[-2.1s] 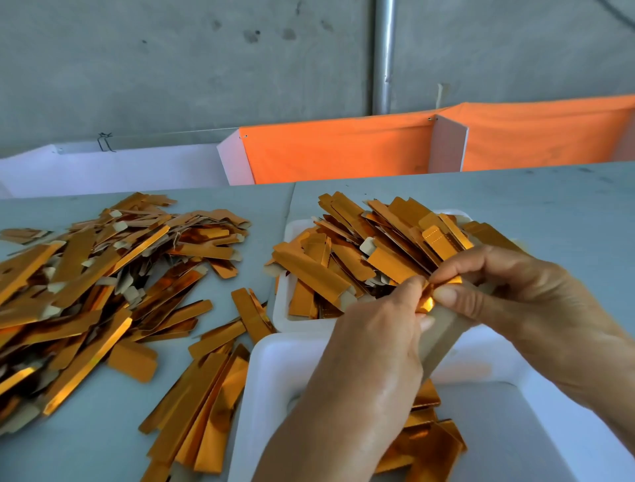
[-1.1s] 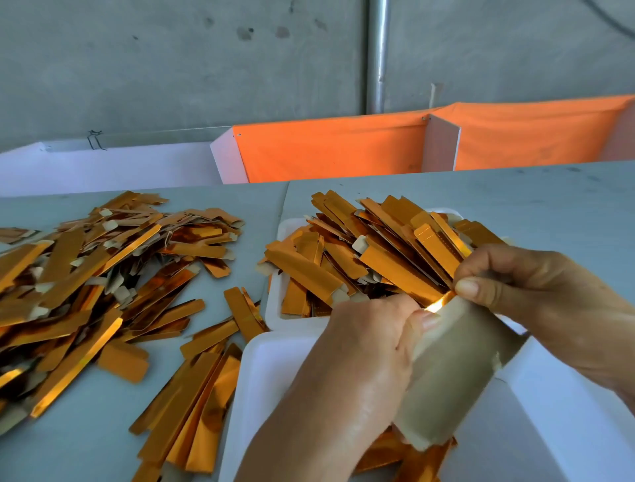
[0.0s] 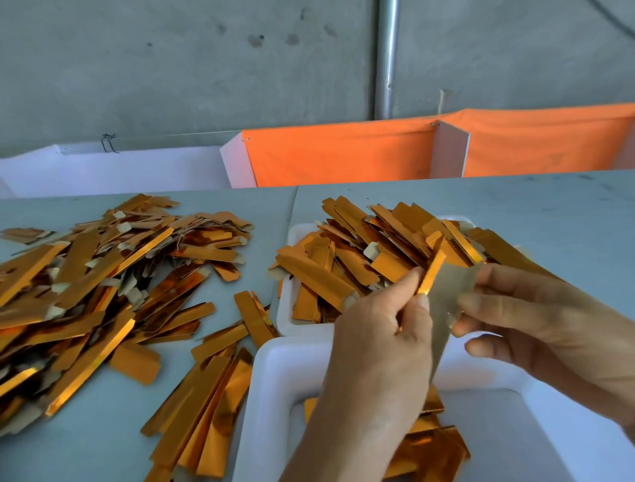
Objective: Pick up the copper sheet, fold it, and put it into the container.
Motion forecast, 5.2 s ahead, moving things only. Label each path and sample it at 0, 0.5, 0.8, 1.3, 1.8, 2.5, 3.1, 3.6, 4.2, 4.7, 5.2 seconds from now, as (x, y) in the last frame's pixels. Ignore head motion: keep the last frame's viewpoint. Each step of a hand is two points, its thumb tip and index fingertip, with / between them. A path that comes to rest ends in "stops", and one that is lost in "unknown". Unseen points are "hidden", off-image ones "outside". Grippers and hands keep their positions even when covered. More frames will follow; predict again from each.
copper foil sheet: (444, 308) (443, 312) (447, 310) (439, 322) (448, 319) (440, 300) (450, 301) (463, 285) (438, 280) (428, 299) (438, 294)
left hand: (427, 279)/(431, 245) (423, 290)/(451, 250) (437, 294)/(437, 244) (427, 306)/(442, 264) (436, 301)/(449, 256) (467, 323)/(426, 239) (484, 328)/(500, 291) (453, 297)/(468, 228) (455, 344)/(428, 260) (455, 327)/(452, 280) (452, 313)/(453, 246)
right hand: (463, 322)/(437, 296) (490, 336)/(429, 289) (465, 330)/(427, 291) (462, 318)/(438, 308) (469, 318)/(434, 302) (439, 311)/(427, 299) (503, 287)/(444, 251) (511, 263)/(484, 279) (520, 283)/(473, 278) (519, 283)/(453, 269) (520, 294)/(468, 269)

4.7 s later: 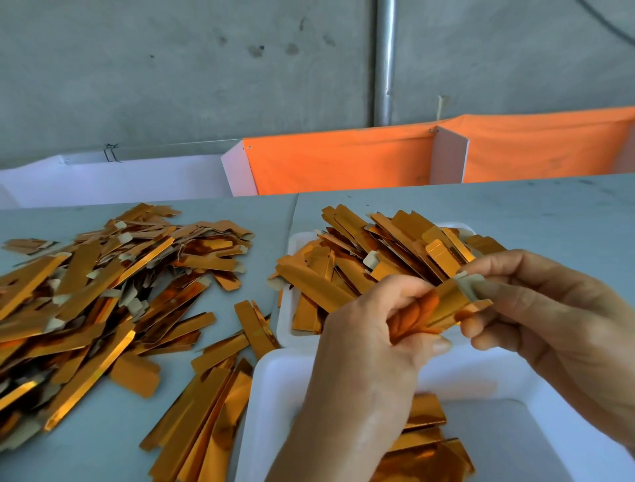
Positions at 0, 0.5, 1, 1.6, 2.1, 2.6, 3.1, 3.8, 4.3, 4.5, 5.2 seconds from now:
copper foil sheet: (427, 311) (437, 306) (437, 306) (440, 320) (437, 320) (428, 324) (430, 326) (439, 330) (432, 326) (431, 327) (415, 282)
left hand: (456, 339)/(451, 291) (451, 324)/(452, 257) (443, 330)/(452, 266) (440, 336)/(460, 271) (442, 339)/(458, 270) (442, 345)/(457, 291) (445, 344)/(461, 300) (445, 340)/(473, 296) (450, 347)/(480, 301) (451, 349)/(483, 303) (448, 288)/(390, 231)
right hand: (516, 298)/(452, 280) (518, 309)/(467, 280) (519, 308)/(464, 286) (469, 301)/(462, 311) (513, 333)/(458, 306) (475, 327)/(463, 310) (446, 328)/(454, 311) (461, 320)/(461, 307) (512, 320)/(461, 299) (508, 315)/(464, 308) (430, 374)/(437, 345)

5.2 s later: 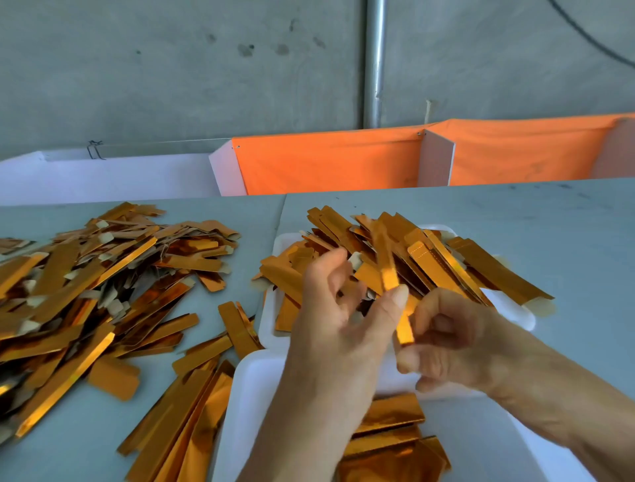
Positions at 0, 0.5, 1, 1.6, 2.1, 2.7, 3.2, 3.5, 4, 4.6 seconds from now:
copper foil sheet: (392, 283) (414, 325) (412, 313) (418, 322) (411, 315) (402, 322) (403, 329) (401, 332) (401, 338) (405, 339)
left hand: (422, 289)/(369, 233) (405, 308)/(421, 280) (406, 297)/(408, 237) (420, 301)/(424, 257) (441, 324)/(426, 259) (431, 338)/(439, 277) (425, 351)/(436, 289) (422, 352)/(433, 291) (420, 359)/(430, 302) (423, 356)/(433, 292)
right hand: (404, 373)/(413, 345) (436, 287)/(416, 287) (426, 323)/(413, 297) (433, 315)/(413, 314) (456, 293)/(435, 281) (483, 345)/(438, 305) (446, 324)/(431, 304) (460, 334)/(426, 314) (422, 337)/(430, 321) (424, 325)/(422, 318)

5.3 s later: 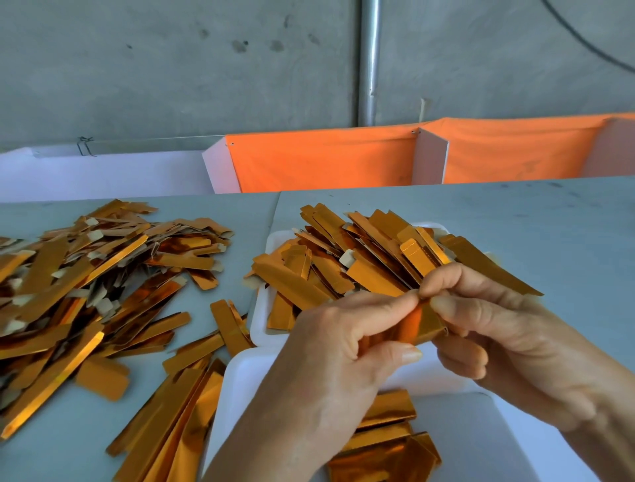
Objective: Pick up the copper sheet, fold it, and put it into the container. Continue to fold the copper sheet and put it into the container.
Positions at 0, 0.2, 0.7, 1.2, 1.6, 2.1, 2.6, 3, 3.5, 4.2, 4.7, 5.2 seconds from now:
copper foil sheet: (409, 326) (402, 320) (398, 442) stops
copper foil sheet: (488, 265) (488, 265) (488, 265) (500, 250) (484, 256) (454, 239) (355, 333) (402, 312) (411, 288) (399, 326) (391, 293) (416, 271)
left hand: (425, 346)/(437, 283) (420, 343)/(430, 286) (421, 376)/(386, 294) (403, 341)/(394, 292) (403, 342)/(396, 295) (396, 323)/(392, 281) (391, 301)/(400, 311) (420, 322)/(445, 319) (438, 325)/(417, 292) (403, 315)/(422, 293) (410, 305)/(409, 256) (435, 326)/(407, 235)
right hand: (461, 319)/(425, 298) (444, 312)/(412, 302) (478, 282)/(470, 290) (497, 294)/(497, 265) (526, 294)/(514, 271) (459, 261)/(458, 268) (400, 304)/(391, 325) (430, 281)/(424, 295) (441, 287)/(392, 270) (450, 272)/(444, 296) (450, 277)/(428, 298) (455, 270)/(431, 297)

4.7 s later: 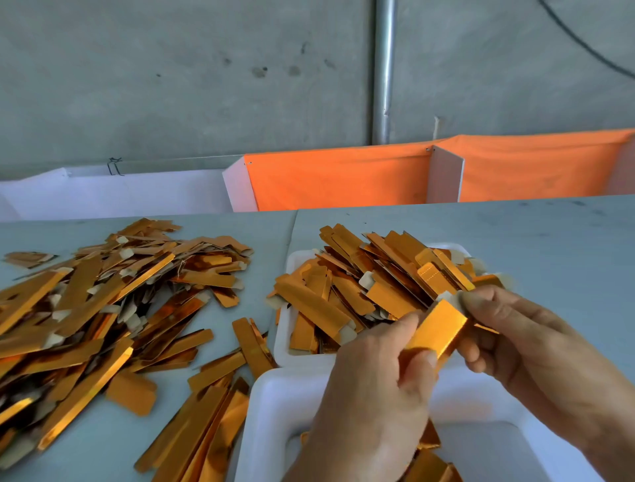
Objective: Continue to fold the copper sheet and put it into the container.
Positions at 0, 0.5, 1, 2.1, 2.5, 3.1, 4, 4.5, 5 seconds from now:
copper foil sheet: (435, 336) (443, 321) (437, 332) (443, 322) (434, 383) (435, 325) (435, 324) (435, 314) (433, 322)
left hand: (435, 332)/(432, 282) (461, 353)/(431, 263) (446, 353)/(440, 285) (434, 325)/(448, 271) (459, 350)/(457, 338) (458, 338)/(485, 324) (461, 347)/(423, 251) (447, 334)/(441, 269) (443, 331)/(447, 285)
right hand: (474, 304)/(453, 324) (479, 298)/(456, 324) (474, 321)/(458, 305) (457, 333)/(456, 328) (488, 338)/(455, 324) (458, 334)/(445, 330) (475, 341)/(441, 333) (469, 299)/(439, 298) (475, 324)/(457, 310)

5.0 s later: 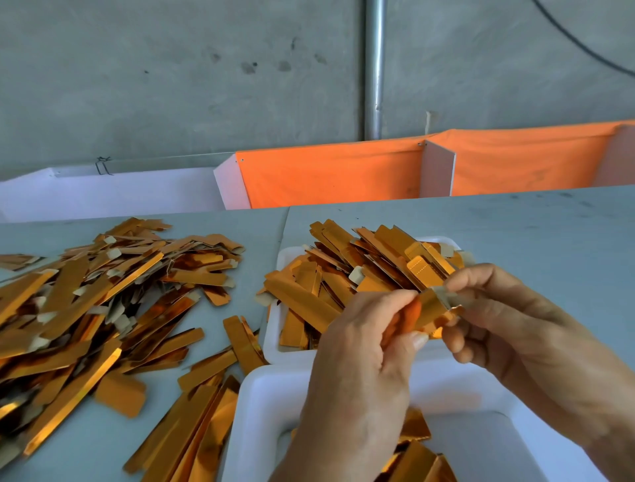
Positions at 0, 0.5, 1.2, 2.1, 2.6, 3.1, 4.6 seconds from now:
copper foil sheet: (419, 314) (427, 314) (425, 331) (425, 337) (423, 337) (422, 338) (373, 311)
left hand: (429, 323)/(432, 277) (424, 324)/(436, 275) (434, 339)/(437, 297) (437, 340)/(441, 313) (434, 340)/(444, 324) (431, 349)/(454, 308) (384, 315)/(369, 295)
right hand: (458, 315)/(442, 302) (488, 331)/(438, 305) (460, 312)/(442, 319) (457, 336)/(445, 318) (451, 339)/(441, 323) (458, 324)/(434, 312) (355, 416)/(379, 373)

